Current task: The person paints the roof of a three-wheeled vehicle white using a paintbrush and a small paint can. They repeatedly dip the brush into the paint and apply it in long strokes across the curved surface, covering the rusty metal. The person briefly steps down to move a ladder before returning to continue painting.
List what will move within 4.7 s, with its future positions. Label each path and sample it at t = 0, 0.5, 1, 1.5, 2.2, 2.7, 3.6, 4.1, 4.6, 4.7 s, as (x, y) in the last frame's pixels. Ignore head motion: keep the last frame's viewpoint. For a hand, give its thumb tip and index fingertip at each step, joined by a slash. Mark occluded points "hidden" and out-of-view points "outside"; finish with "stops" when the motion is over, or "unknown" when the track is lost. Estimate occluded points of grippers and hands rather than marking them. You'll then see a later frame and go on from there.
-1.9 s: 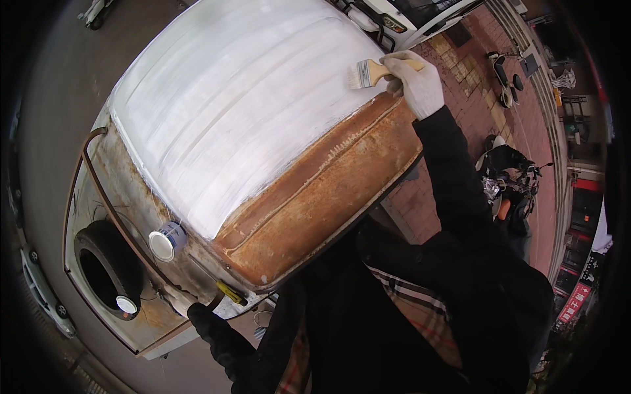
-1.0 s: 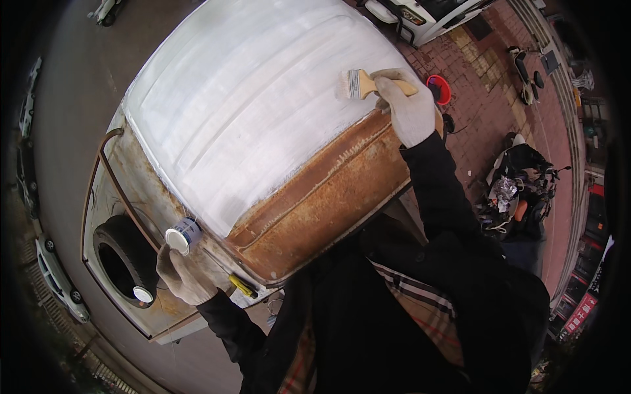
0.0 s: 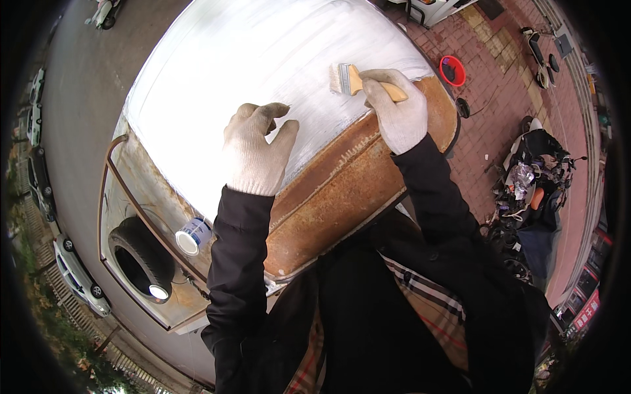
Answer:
wooden-handled paintbrush: (357, 82) (369, 74) (356, 66) (350, 65) (333, 67) (322, 70) (340, 61) (353, 65) (308, 91) (296, 94)
left hand: (290, 125)/(280, 112) (298, 115)/(287, 104) (292, 117)/(281, 107) (290, 117)/(278, 108) (287, 116)/(276, 107) (277, 122)/(266, 114) (269, 129)/(260, 121) (276, 130)/(268, 121) (243, 165)/(223, 144) (241, 169)/(220, 149)
right hand: (370, 82)/(365, 76) (382, 81)/(378, 71) (370, 72)/(366, 65) (364, 72)/(359, 65) (345, 64)/(341, 61) (337, 66)/(332, 63) (359, 57)/(352, 53) (398, 60)/(373, 55) (369, 90)/(336, 76) (357, 93)/(326, 79)

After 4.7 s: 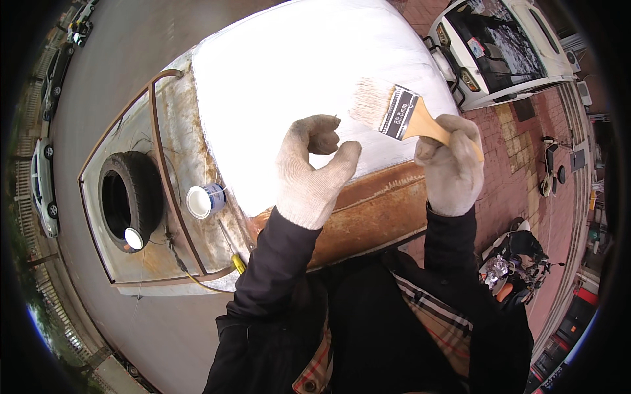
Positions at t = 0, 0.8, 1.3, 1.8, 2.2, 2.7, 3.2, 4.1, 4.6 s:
wooden-handled paintbrush: (417, 118) (399, 119) (411, 100) (411, 90) (465, 110) (322, 151) (479, 98) (492, 126) (276, 207)
left hand: (349, 149)/(330, 125) (291, 136)/(291, 128) (176, 226)/(176, 222) (172, 271)/(177, 267) (173, 249)/(181, 249) (176, 242)/(184, 245) stops
right hand: (458, 136)/(438, 119) (445, 135)/(422, 114) (450, 109)/(432, 94) (447, 100)/(430, 86) (481, 113)/(474, 109) (327, 152)/(329, 149) (475, 93)/(475, 94) (491, 120)/(489, 119) (283, 207)/(288, 204)

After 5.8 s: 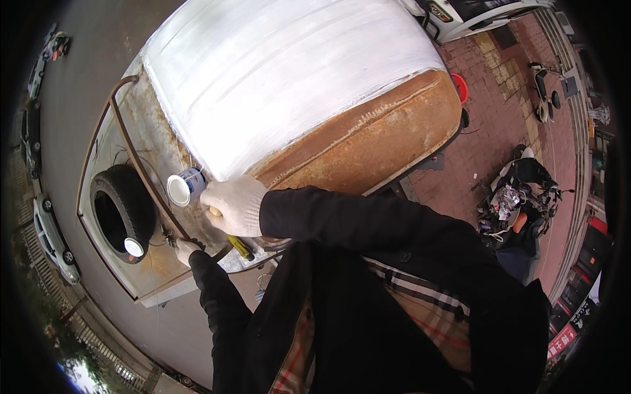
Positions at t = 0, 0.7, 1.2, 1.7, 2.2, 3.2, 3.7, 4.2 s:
wooden-handled paintbrush: (212, 209) (450, 58) (240, 203) (428, 74) (323, 122) (322, 115) (332, 112) (275, 136)
left hand: (176, 237)/(186, 238) (178, 238)/(185, 237) (177, 236)/(186, 236) (175, 237)/(185, 239) (178, 239)/(185, 238) (183, 248)/(179, 242) (171, 266)/(177, 264) (209, 242)/(207, 243)
right hand: (216, 207)/(223, 201) (451, 54)/(451, 51) (241, 205)/(245, 197) (436, 74)/(432, 71) (333, 120)/(328, 111) (334, 120)/(330, 114) (347, 120)/(341, 111) (306, 133)/(296, 121)

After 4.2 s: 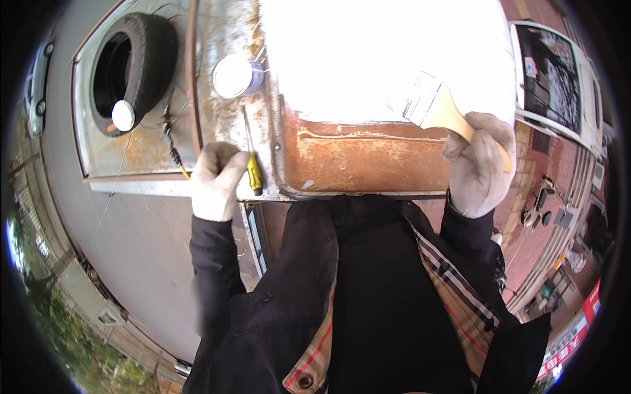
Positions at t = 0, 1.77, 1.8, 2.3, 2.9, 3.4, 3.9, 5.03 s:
wooden-handled paintbrush: (443, 111) (349, 113) (366, 114) (304, 106) (316, 97) (425, 116) (482, 131) (500, 123)
left hand: (240, 155)/(233, 154) (188, 124)/(201, 133) (188, 123)/(202, 133) (196, 126)/(202, 130) (194, 122)/(203, 127) (193, 122)/(198, 126) (182, 122)/(193, 127) (176, 121)/(184, 129)
right hand: (481, 137)/(470, 118) (347, 111)/(344, 110) (362, 112)/(359, 110) (304, 107)/(304, 102) (303, 97)/(305, 96) (414, 109)/(412, 105) (478, 128)/(474, 123) (499, 122)/(495, 113)

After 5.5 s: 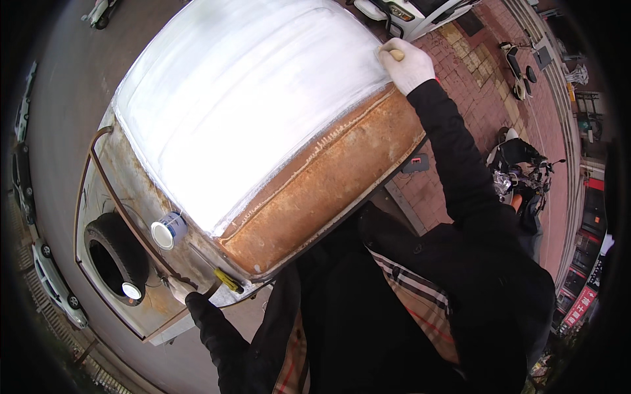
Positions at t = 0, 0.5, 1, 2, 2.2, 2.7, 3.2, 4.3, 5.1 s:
wooden-handled paintbrush: (390, 54) (218, 216) (420, 51) (394, 55) (385, 53) (388, 55) (390, 47) (385, 56) (398, 55)
right hand: (384, 54)/(386, 54) (217, 221)/(222, 217) (415, 48)/(417, 48) (396, 50)/(394, 53) (391, 49)/(387, 49) (398, 48)/(395, 51) (401, 44)/(399, 45) (391, 51)/(390, 51) (401, 53)/(400, 52)

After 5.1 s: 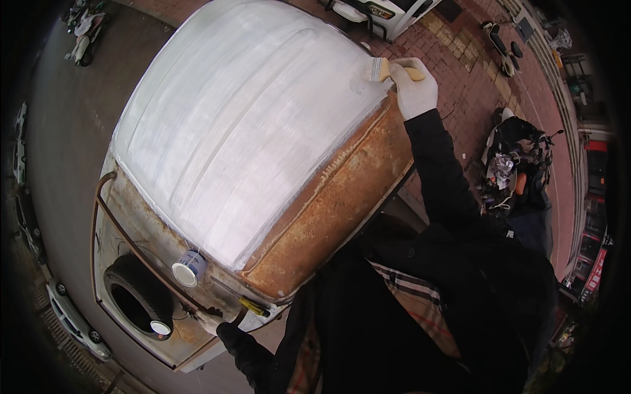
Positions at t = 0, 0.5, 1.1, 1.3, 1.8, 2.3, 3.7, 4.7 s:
wooden-handled paintbrush: (388, 70) (383, 64) (383, 64) (376, 64) (381, 63) (304, 105) (233, 270) (363, 32)
left hand: (194, 310)/(200, 308) (194, 310)/(201, 308) (194, 309)/(202, 307) (194, 310)/(200, 307) (194, 310)/(200, 308) (186, 317)/(186, 309) (199, 313)/(201, 311) (203, 310)/(205, 307)
right hand: (392, 67)/(390, 67) (390, 62)/(388, 63) (388, 63)/(386, 64) (379, 63)/(378, 63) (387, 61)/(384, 61) (337, 87)/(325, 86) (236, 268)/(236, 263) (356, 23)/(360, 23)

